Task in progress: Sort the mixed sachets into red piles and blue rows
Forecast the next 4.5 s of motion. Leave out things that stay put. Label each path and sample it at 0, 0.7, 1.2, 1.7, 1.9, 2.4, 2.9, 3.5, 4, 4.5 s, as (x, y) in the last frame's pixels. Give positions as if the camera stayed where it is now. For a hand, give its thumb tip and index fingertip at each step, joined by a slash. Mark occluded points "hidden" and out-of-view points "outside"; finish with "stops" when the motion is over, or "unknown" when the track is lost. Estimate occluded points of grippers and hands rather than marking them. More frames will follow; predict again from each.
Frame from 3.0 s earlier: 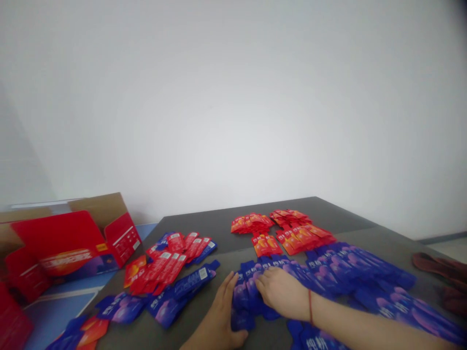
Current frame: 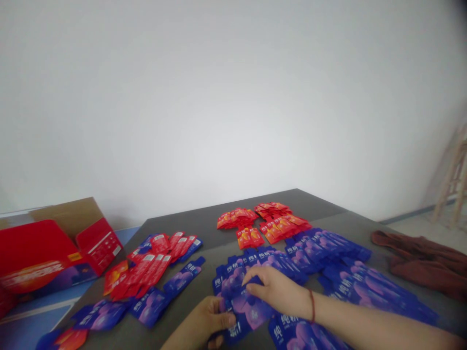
blue sachet: (247, 314) (260, 323) (268, 322) (274, 322) (270, 324) hidden hidden hidden hidden hidden
red sachet: (186, 247) (186, 247) (186, 247) (186, 247) (186, 247) (186, 247) (186, 247) (187, 245) (206, 246) (215, 261)
red sachet: (179, 248) (179, 248) (179, 248) (179, 248) (179, 248) (179, 248) (179, 248) (181, 246) (199, 255) (207, 266)
left hand: (239, 318)/(237, 329) (248, 307)/(245, 311) unknown
right hand: (248, 290)/(242, 291) (286, 339)/(269, 346) unknown

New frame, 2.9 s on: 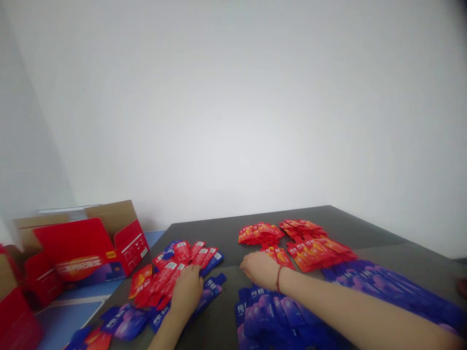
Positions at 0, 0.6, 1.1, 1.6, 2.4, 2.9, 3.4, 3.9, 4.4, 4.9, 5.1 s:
red sachet: (207, 258) (209, 256) (230, 262) (240, 281) (245, 252) (272, 258) (271, 259) (267, 261) (267, 261) (267, 261) hidden
red sachet: (200, 258) (203, 256) (222, 271) (230, 285) (220, 285) (224, 288) (229, 281) (234, 275) (235, 288) (227, 294) (244, 265)
left hand: (199, 278)/(203, 272) (201, 265)/(204, 263) (218, 264)/(223, 266) (222, 267)/(222, 264) (218, 268)/(220, 265) (221, 275)/(221, 271) unknown
right hand: (246, 270)/(246, 273) (232, 277)/(231, 279) (230, 269)/(227, 256) (240, 271)/(238, 277) (252, 258)/(245, 252) (279, 255)/(275, 253) (275, 265)/(273, 256) (256, 260)/(252, 248) (237, 291)/(231, 261) (233, 306)/(224, 299) (249, 274)/(238, 268)

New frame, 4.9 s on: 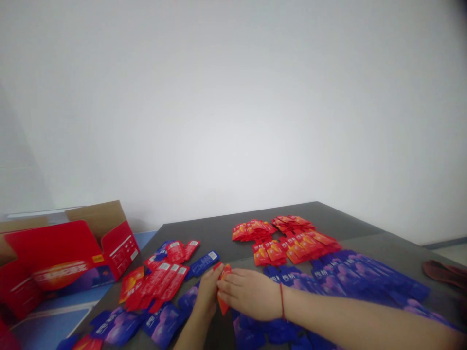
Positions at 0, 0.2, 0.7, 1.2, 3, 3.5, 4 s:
red sachet: (223, 290) (239, 261) (260, 255) stops
blue sachet: (203, 264) (203, 264) (203, 264) (203, 264) (226, 278) (240, 274) (244, 254)
left hand: (224, 263)/(223, 271) (216, 262)/(218, 266) (220, 266)/(224, 270) (214, 267)/(220, 268) (216, 265)/(218, 277) (236, 255)/(234, 268) unknown
right hand: (229, 302)/(219, 296) (243, 269)/(233, 265) (260, 255)/(255, 253) (262, 258)/(258, 261) (228, 271)/(227, 271) (240, 298)/(234, 267) (248, 258)/(243, 256)

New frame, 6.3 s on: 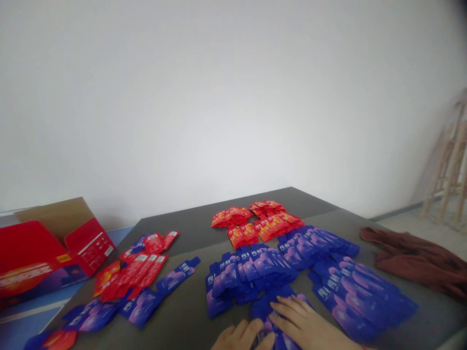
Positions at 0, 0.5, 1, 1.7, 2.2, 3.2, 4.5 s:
blue sachet: (269, 329) (263, 320) (233, 305) hidden hidden hidden hidden
red sachet: (169, 240) (169, 240) (169, 240) (169, 238) (168, 238) (197, 233) (234, 276)
red sachet: (154, 244) (154, 244) (154, 244) (155, 242) (156, 248) (177, 272) (212, 319)
right hand: (288, 346)/(269, 321) (281, 329)/(262, 315) (247, 306)/(231, 295) (173, 247)/(171, 244) (165, 251)/(166, 246) (199, 225)/(195, 229) (238, 285)/(223, 269)

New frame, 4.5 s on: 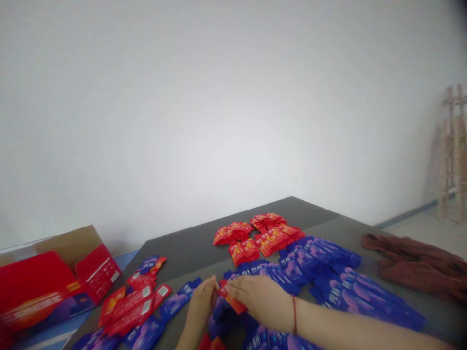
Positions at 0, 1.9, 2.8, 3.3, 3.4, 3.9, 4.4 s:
red sachet: (233, 297) (235, 255) (235, 255) (235, 255) (235, 255) hidden hidden
red sachet: (212, 344) outside (225, 310) (226, 295) (230, 279) (227, 255) (227, 262)
left hand: (217, 277)/(219, 298) outside (215, 305)/(217, 318) (205, 292)/(207, 295) (195, 288)/(196, 288) (185, 297)/(191, 291) (184, 312)/(184, 296)
right hand: (237, 306)/(222, 290) outside/(206, 333) (226, 303)/(220, 311) (229, 281)/(225, 293) (234, 271)/(232, 284) (226, 257)/(223, 256) (227, 272)/(225, 261)

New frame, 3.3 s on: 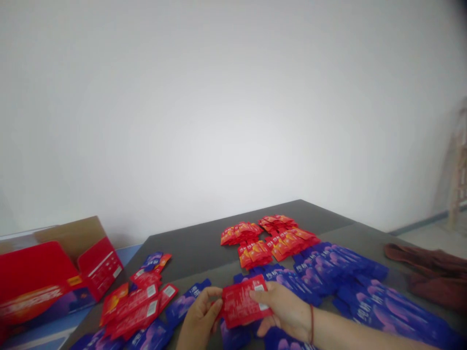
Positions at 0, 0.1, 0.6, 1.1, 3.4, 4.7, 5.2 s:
red sachet: (244, 301) (247, 283) (237, 256) (238, 263) (240, 260) stops
blue sachet: (187, 300) (187, 300) (190, 300) (189, 303) outside hidden hidden
blue sachet: (150, 337) (150, 337) (150, 337) (150, 337) (150, 337) (143, 346) outside
left hand: (220, 296)/(219, 298) (207, 290)/(207, 289) (195, 299)/(200, 292) (192, 314)/(191, 296) outside (175, 336)/(164, 336) outside/(191, 349)
right hand: (247, 286)/(240, 298) (250, 274)/(246, 288) (236, 257)/(232, 256) (237, 274)/(234, 262) unknown

